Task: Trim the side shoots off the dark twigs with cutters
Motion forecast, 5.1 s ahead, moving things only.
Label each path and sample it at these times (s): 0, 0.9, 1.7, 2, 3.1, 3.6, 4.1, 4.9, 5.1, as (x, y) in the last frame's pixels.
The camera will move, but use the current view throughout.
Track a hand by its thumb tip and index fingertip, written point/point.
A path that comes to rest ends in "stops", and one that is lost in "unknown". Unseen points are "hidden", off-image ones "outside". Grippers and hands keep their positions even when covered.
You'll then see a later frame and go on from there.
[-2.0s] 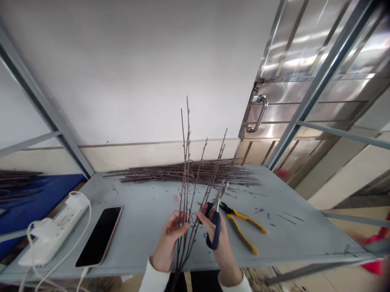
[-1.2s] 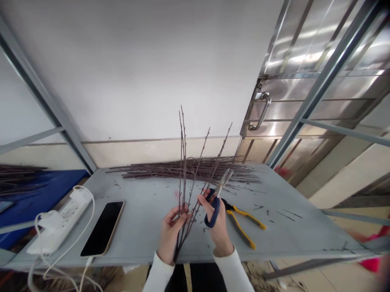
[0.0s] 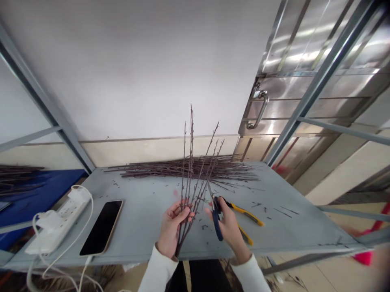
dark branched twig: (194, 188) (196, 184) (196, 181) (195, 178) (182, 183) (179, 191) (181, 205) (187, 193) (192, 187)
dark-handled scissors: (215, 209) (222, 210) (266, 206) (275, 211) (275, 217) stops
left hand: (191, 208)/(189, 202) (194, 209)/(192, 204) (191, 212)/(190, 203) (189, 213)/(188, 204) (175, 227)/(174, 217) (170, 255)/(166, 241) (171, 275)/(166, 257) (176, 242)/(174, 229) (182, 239)/(181, 226)
right hand: (205, 210)/(211, 207) (221, 213)/(226, 210) (260, 205)/(266, 214) (273, 211)/(277, 218) (240, 276)/(236, 263) (235, 230)/(240, 214) (216, 215)/(209, 203) (197, 205)/(194, 200) (202, 201)/(197, 198)

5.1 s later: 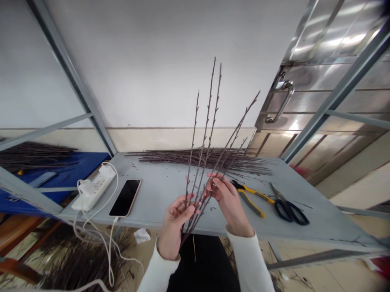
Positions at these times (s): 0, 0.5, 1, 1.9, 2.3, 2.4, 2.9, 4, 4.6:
dark branched twig: (205, 166) (211, 161) (213, 148) (206, 149) (209, 146) (209, 146) (203, 145) (198, 145) (200, 144)
left hand: (195, 205)/(193, 197) (204, 206)/(197, 196) (201, 196)/(195, 187) (200, 191)/(193, 185) (202, 193)/(193, 186) (203, 194)/(194, 187) (197, 191)/(190, 185) (195, 190)/(187, 184) (198, 193)/(188, 189)
right hand: (213, 179)/(209, 177) (214, 183)/(212, 177) (211, 180)/(208, 175) (216, 175)/(210, 170) (214, 174)/(207, 169) (214, 175)/(206, 169) (199, 197)/(205, 174) (204, 193)/(204, 190) (205, 190)/(204, 190)

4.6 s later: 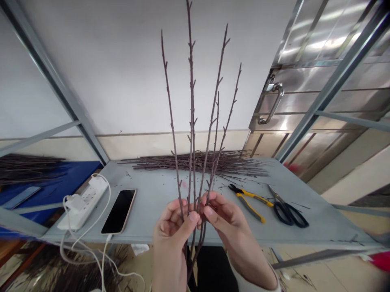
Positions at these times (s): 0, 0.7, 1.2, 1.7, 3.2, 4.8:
dark branched twig: (196, 154) (196, 155) (194, 154) (194, 155) (190, 164) (206, 189)
left hand: (198, 210)/(186, 204) (197, 212)/(186, 208) (194, 211)/(185, 204) (191, 211)/(182, 199) (187, 201)/(177, 193) (175, 258)/(186, 258)
right hand: (205, 207)/(203, 206) (206, 208)/(203, 205) (204, 209)/(203, 207) (201, 213)/(207, 213) (198, 193)/(199, 200) (206, 197)/(203, 188)

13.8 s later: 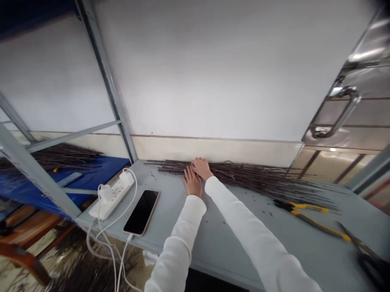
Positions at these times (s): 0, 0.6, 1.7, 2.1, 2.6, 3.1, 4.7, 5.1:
small bunch of dark twigs: (222, 169) (221, 167) (239, 152) (226, 165) (225, 166) (225, 167) hidden hidden
left hand: (197, 176)/(192, 166) (196, 176)/(189, 166) (197, 175)/(195, 167) (191, 176)/(182, 167) (200, 181)/(205, 167) (209, 175)/(209, 169) (210, 167)/(210, 162) (188, 169)/(196, 161)
right hand: (191, 167)/(192, 162) (190, 160)/(191, 155) (203, 139)/(199, 141) (190, 159)/(191, 155) (235, 173)/(231, 170) (242, 174)/(238, 172) unknown

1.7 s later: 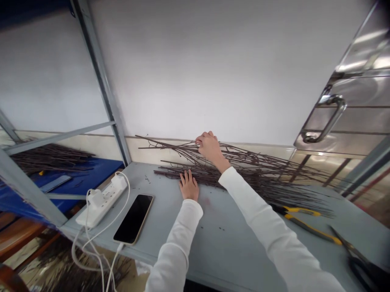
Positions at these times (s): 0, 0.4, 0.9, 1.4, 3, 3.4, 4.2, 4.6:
small bunch of dark twigs: (235, 156) (222, 169) (221, 170) (221, 171) hidden hidden hidden hidden
dark branched twig: hidden hidden hidden hidden hidden hidden (220, 163) (223, 145)
left hand: (193, 179)/(191, 170) (187, 180)/(178, 170) (196, 185)/(200, 171) (205, 179)/(205, 172) (206, 170)/(206, 166) (183, 173)/(192, 164) (173, 166)/(174, 164) (174, 162)/(173, 162)
right hand: (199, 142)/(195, 144) (186, 163)/(187, 158) (231, 177)/(227, 173) (238, 178)/(234, 176) unknown

